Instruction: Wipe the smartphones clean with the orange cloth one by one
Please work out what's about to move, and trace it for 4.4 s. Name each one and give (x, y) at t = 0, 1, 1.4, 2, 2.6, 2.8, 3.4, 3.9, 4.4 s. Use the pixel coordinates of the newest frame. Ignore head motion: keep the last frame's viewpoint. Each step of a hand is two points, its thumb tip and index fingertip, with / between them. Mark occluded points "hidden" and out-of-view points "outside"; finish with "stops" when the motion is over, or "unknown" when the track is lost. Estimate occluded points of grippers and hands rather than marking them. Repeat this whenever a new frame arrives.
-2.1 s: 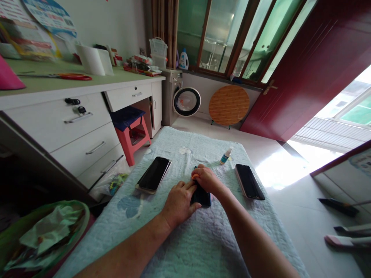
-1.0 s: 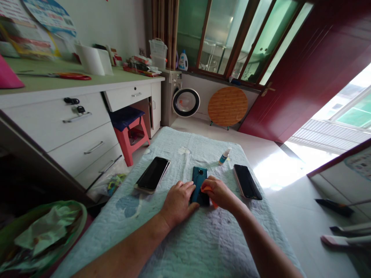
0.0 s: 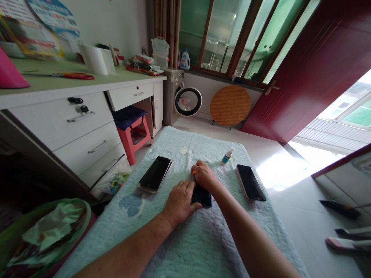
orange cloth: (194, 173) (195, 191) (197, 201) (210, 209) (208, 228) (208, 228) (212, 223) stops
teal-backed smartphone: (202, 194) (204, 180) (204, 181) (203, 185) stops
left hand: (202, 205)/(198, 187) (196, 202)/(198, 172) (194, 204)/(200, 176) (196, 208)/(200, 186) (196, 198)/(201, 185) (195, 198)/(201, 185) (194, 202)/(201, 187) (198, 204)/(202, 187) (199, 205)/(201, 187)
right hand: (195, 172)/(192, 176) (192, 198)/(186, 198) (196, 204)/(190, 208) (208, 206)/(204, 208) (200, 205)/(196, 203) (201, 206)/(197, 203) (210, 204)/(206, 203) stops

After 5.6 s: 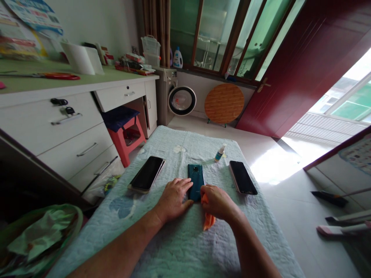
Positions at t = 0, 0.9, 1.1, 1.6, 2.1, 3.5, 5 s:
orange cloth: (208, 216) (223, 210) (221, 189) (217, 178) (220, 182) stops
teal-backed smartphone: (196, 182) (197, 183) (197, 183) (197, 183) (195, 183) (193, 176) (246, 166)
left hand: (193, 201)/(194, 184) (192, 202)/(194, 184) (194, 202)/(194, 185) (193, 193)/(193, 178) (187, 182)/(188, 171) (191, 185)/(194, 171) (184, 185)/(194, 176)
right hand: (206, 202)/(202, 200) (219, 192)/(216, 194) (219, 178)/(218, 181) (216, 176)/(215, 173) (199, 184)/(199, 182) (194, 190)/(198, 169) (239, 171)/(253, 162)

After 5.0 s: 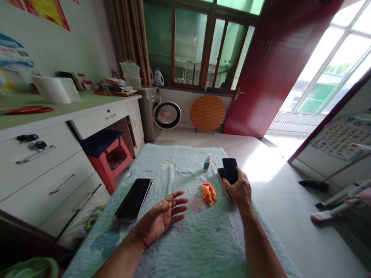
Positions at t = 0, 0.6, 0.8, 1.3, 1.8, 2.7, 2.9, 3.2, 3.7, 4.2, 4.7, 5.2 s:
orange cloth: (208, 194) (208, 194) (208, 194) (208, 194) (208, 194) (208, 194) (208, 194) (208, 194) (208, 194) (205, 190) (199, 191) (198, 191)
teal-backed smartphone: (231, 171) (228, 175) (228, 175) (234, 168) (230, 176) (228, 180) (228, 181) (227, 177) (229, 180) stops
left hand: (171, 204)/(182, 192) (172, 203)/(182, 192) (172, 203)/(182, 192) (171, 203)/(182, 192) (171, 203)/(182, 192) (171, 203)/(182, 192) (171, 203)/(182, 192) (177, 205)/(181, 193) (153, 189)/(145, 177) (148, 195)/(137, 182) stops
right hand: (226, 177)/(237, 166) (226, 182)/(234, 173) (225, 182)/(234, 173) (231, 175)/(235, 169) (236, 174)/(233, 171) (237, 177)/(235, 176) (235, 177)/(235, 177) (224, 180)/(234, 174) (225, 181)/(234, 175) (203, 191)/(205, 185) (199, 194)/(197, 194) (198, 194)/(196, 193)

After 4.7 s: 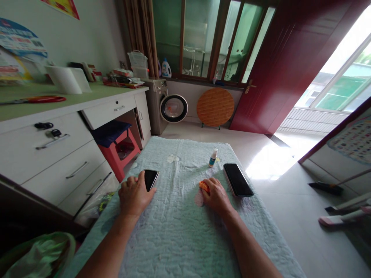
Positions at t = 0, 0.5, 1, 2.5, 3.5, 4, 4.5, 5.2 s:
orange cloth: (203, 186) (203, 186) (203, 185) (196, 182) (183, 204) (195, 182) (193, 181) (190, 198)
black smartphone: (144, 185) (146, 185) (150, 188) (188, 199) (189, 192) stops
left hand: (153, 186)/(143, 172) (153, 188)/(144, 172) (160, 190)/(152, 172) (190, 218)/(187, 186) (191, 212)/(185, 185) (194, 211)/(188, 191) stops
right hand: (203, 189)/(202, 188) (203, 189)/(201, 188) (203, 189)/(200, 186) (201, 189)/(196, 184) (192, 211)/(188, 217) (198, 186)/(194, 187) (196, 186)/(191, 182) (197, 201)/(190, 205)

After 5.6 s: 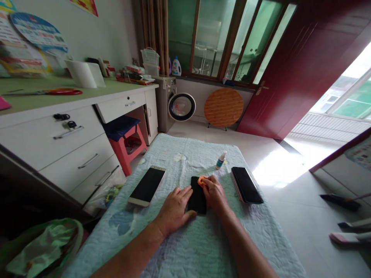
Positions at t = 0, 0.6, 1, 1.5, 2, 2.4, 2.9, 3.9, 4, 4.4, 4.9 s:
orange cloth: (202, 181) (194, 178) (202, 180) (191, 179) (189, 193) (194, 190) (197, 183) (205, 180) (201, 179) (202, 180) (204, 181)
left hand: (198, 213)/(195, 191) (195, 212)/(196, 191) (195, 213)/(196, 192) (194, 212)/(195, 196) (196, 208)/(190, 191) (196, 209)/(192, 185) (196, 207)/(196, 192) (201, 218)/(205, 201) (201, 218)/(206, 202) (201, 218)/(205, 201) (202, 217)/(203, 200)
right hand: (204, 185)/(199, 184) (194, 187)/(189, 182) (202, 182)/(199, 184) (190, 188)/(186, 181) (193, 200)/(189, 203) (195, 195)/(192, 198) (198, 189)/(194, 188) (207, 184)/(202, 183) (204, 185)/(198, 181) (205, 183)/(200, 182) (207, 184)/(202, 183)

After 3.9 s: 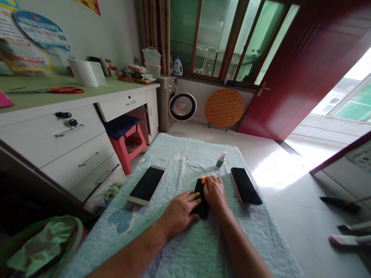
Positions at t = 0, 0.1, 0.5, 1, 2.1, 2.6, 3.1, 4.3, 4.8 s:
orange cloth: (204, 180) (200, 179) (201, 180) (204, 181) (205, 183) (202, 201) (205, 189) (198, 177) (189, 186)
black smartphone: (201, 198) (201, 199) (201, 199) (201, 198) (200, 196) (196, 190) (196, 191) (196, 191) (195, 188)
left hand: (199, 218)/(204, 201) (200, 218)/(205, 202) (200, 218)/(204, 201) (201, 217)/(202, 200) (201, 214)/(200, 198) (198, 207)/(197, 194) (193, 206)/(196, 195) (190, 204)/(196, 201) (192, 203)/(196, 204)
right hand: (206, 184)/(202, 183) (204, 185)/(198, 181) (205, 183)/(200, 182) (207, 184)/(201, 184) (209, 188)/(204, 189) (207, 203)/(203, 207) (206, 191)/(201, 192) (201, 184)/(192, 179) (191, 193)/(183, 193)

